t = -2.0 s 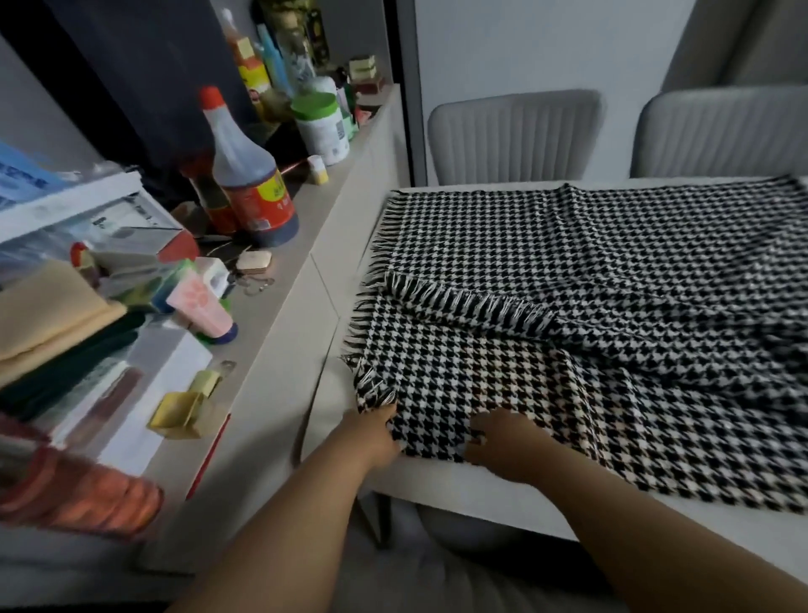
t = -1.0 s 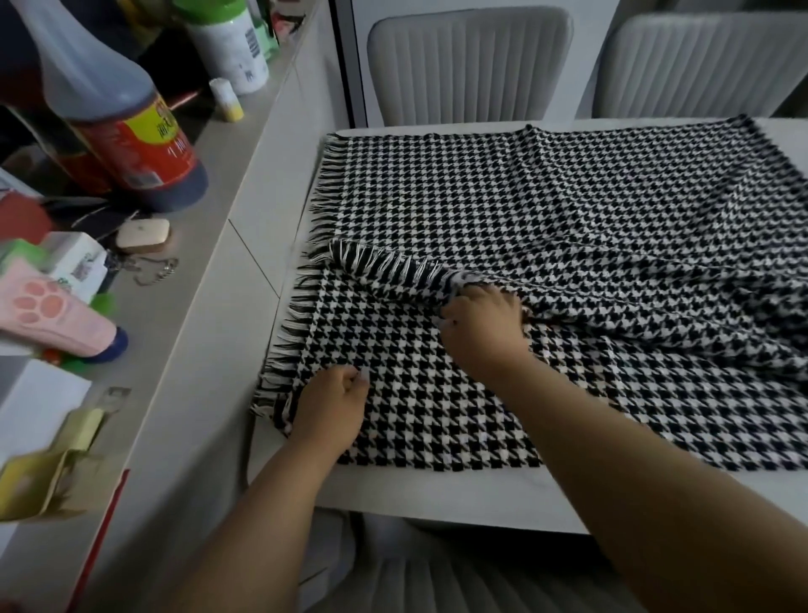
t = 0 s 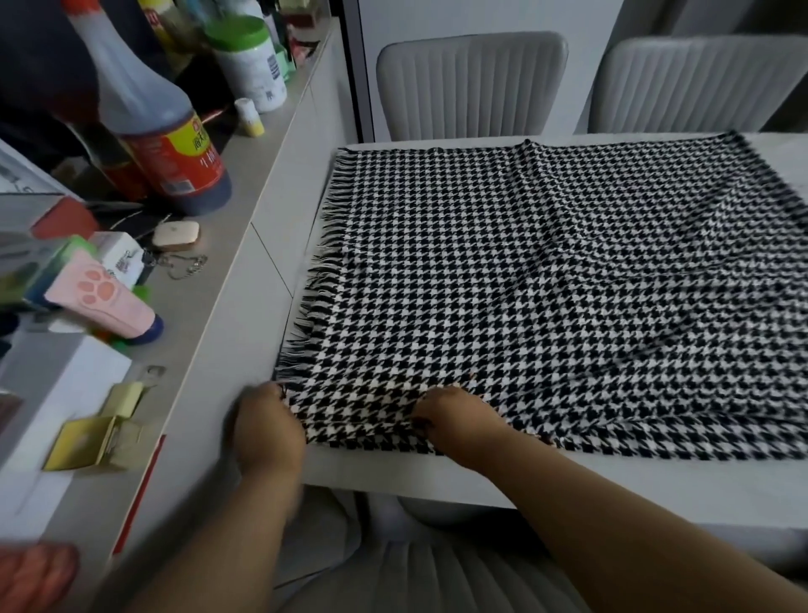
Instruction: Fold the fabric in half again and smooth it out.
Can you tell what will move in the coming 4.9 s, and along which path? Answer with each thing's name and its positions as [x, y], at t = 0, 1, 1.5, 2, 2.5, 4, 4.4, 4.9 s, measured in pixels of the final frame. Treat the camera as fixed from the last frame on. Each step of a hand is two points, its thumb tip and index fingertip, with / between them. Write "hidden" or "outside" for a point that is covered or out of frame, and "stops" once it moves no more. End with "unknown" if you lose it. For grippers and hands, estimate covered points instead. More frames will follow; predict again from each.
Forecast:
black and white houndstooth fringed scarf: [555, 278] [559, 281] [558, 275] [563, 278] [568, 289] [593, 266] stops
left hand: [268, 413]/[276, 403] [648, 395]/[634, 397] [641, 407]/[636, 410] [667, 436]/[655, 426] [698, 441]/[678, 438] outside outside outside
right hand: [426, 422]/[417, 419] [695, 397]/[702, 398] [730, 409]/[715, 406] [776, 454]/[778, 406] outside outside outside outside

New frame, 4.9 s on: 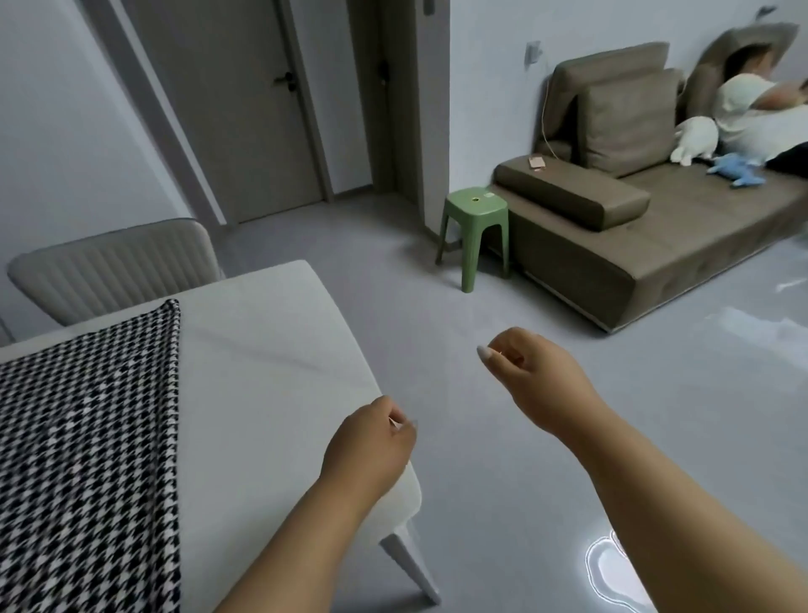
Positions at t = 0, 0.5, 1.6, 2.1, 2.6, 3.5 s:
black and white houndstooth fringed scarf: [69, 468] [69, 468] [69, 468] [69, 468] outside [98, 312]
left hand: [408, 414]/[405, 421] [383, 335]/[382, 339] [212, 349]/[199, 360] [167, 445]/[177, 436] [178, 481]/[216, 500] [230, 404]/[220, 450]
right hand: [481, 343]/[489, 356] [423, 258]/[429, 269] [210, 288]/[224, 296] [161, 351]/[168, 351] [181, 350]/[184, 349] [231, 367]/[228, 364]

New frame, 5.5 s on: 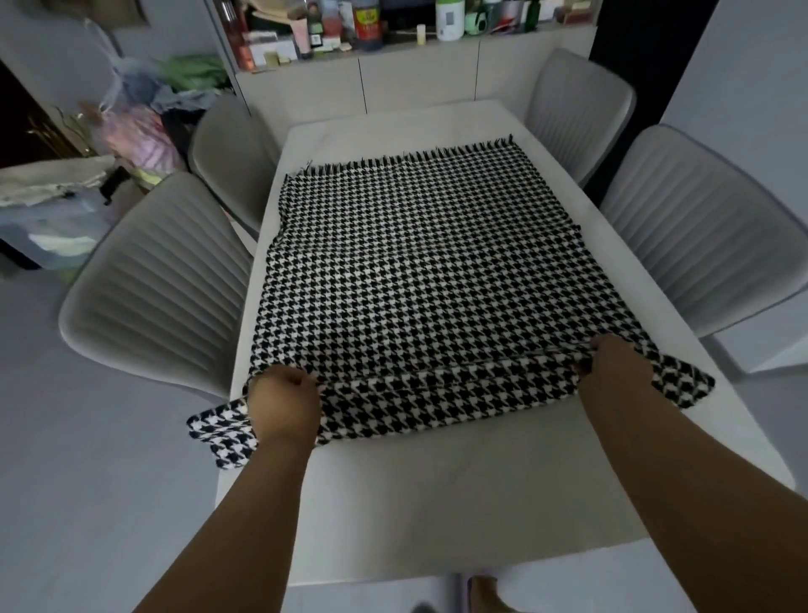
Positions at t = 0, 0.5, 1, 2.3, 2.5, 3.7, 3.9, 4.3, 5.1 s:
black and white houndstooth fringed scarf: [429, 284] [434, 252] [428, 196] [406, 217] [409, 213] [419, 271] [436, 306] stops
left hand: [308, 375]/[311, 384] [293, 298]/[289, 298] [272, 129]/[280, 120] [340, 157]/[335, 157] [382, 177]/[372, 171] [424, 298]/[409, 287] [441, 342]/[425, 331] [395, 281]/[385, 266] [396, 238]/[386, 226]

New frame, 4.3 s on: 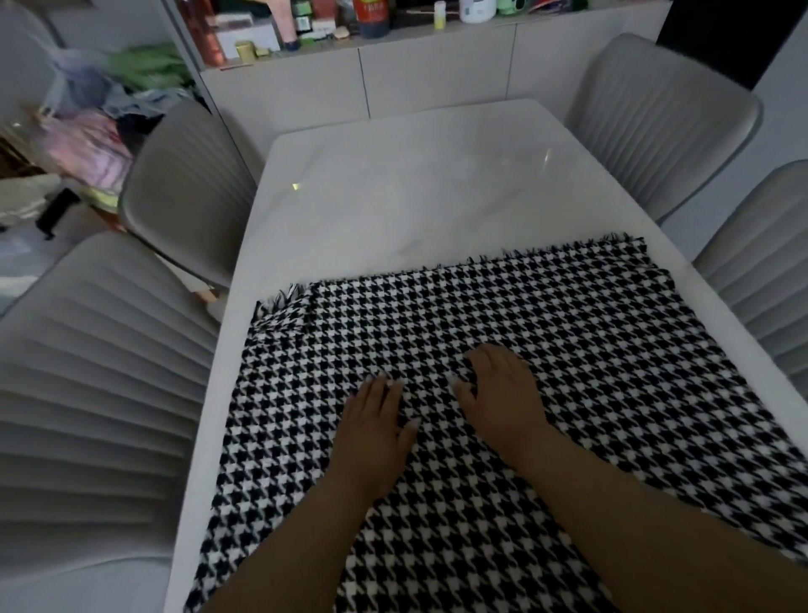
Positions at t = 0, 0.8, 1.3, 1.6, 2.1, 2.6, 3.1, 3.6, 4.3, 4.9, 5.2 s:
black and white houndstooth fringed scarf: [467, 417] [467, 417] [467, 417] [467, 417] [467, 417] [467, 417] [467, 417] [467, 417] [443, 413] [452, 410] [461, 402]
left hand: [417, 418]/[399, 373] [415, 326]/[400, 298] [426, 325]/[409, 296] [433, 318]/[408, 295] [448, 469]/[418, 425] [412, 528]/[373, 469] [333, 604]/[292, 524] [385, 608]/[337, 510] [724, 529]/[697, 513] [792, 435]/[776, 461] [786, 488]/[772, 496]
right hand: [452, 368]/[473, 371] [439, 339]/[446, 325] [587, 279]/[601, 255] [578, 292]/[604, 268] [635, 415]/[647, 387] [591, 476]/[605, 441] [583, 533]/[610, 495] [620, 562]/[631, 485] [771, 486]/[792, 494] [793, 387]/[753, 483] [726, 290]/[717, 297]

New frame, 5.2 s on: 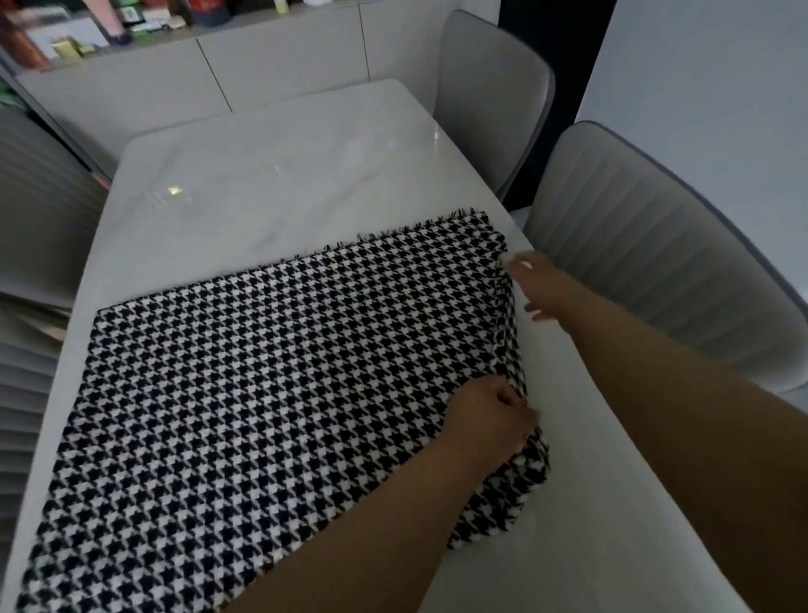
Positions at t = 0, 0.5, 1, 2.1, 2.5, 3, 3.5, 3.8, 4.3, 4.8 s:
black and white houndstooth fringed scarf: [309, 386] [310, 403] [267, 418] [201, 441] [221, 427] [221, 427] [221, 427] [221, 427] [205, 433] [162, 507]
left hand: [537, 411]/[517, 420] [464, 418]/[469, 391] [263, 478]/[272, 438] outside/[13, 595] [158, 550]/[170, 499] [137, 477]/[125, 427] [156, 435]/[145, 392] [113, 466]/[108, 424] [78, 559]/[43, 513] outside
right hand: [501, 248]/[513, 254] [457, 246]/[458, 246] [295, 244]/[298, 218] [53, 408]/[54, 376] [201, 432]/[232, 404] [205, 426]/[246, 387] [214, 403]/[250, 354] [240, 412]/[278, 362] [287, 474]/[309, 417] [273, 570]/[280, 550]

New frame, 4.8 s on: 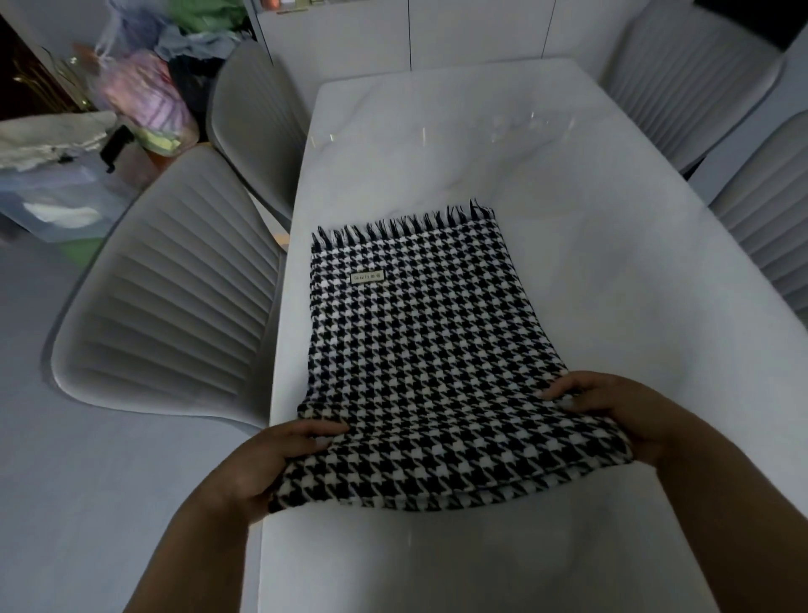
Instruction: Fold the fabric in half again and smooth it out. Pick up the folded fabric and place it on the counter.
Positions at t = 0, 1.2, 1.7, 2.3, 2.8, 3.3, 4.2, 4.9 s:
black and white houndstooth fringed scarf: [423, 360] [414, 280] [414, 280] [411, 279] [408, 262] [408, 262] [454, 315] [625, 382]
left hand: [341, 443]/[349, 433] [318, 233]/[318, 241] [332, 247]/[321, 256] [331, 242]/[315, 257] [397, 228]/[383, 215] [372, 263]/[357, 244] [361, 314]/[334, 336] [514, 350]/[503, 332]
right hand: [552, 411]/[545, 404] [490, 223]/[504, 226] [494, 242]/[500, 221] [493, 242]/[501, 223] [461, 229]/[465, 208] [463, 259]/[477, 237] [526, 312]/[546, 282] [668, 353]/[680, 321]

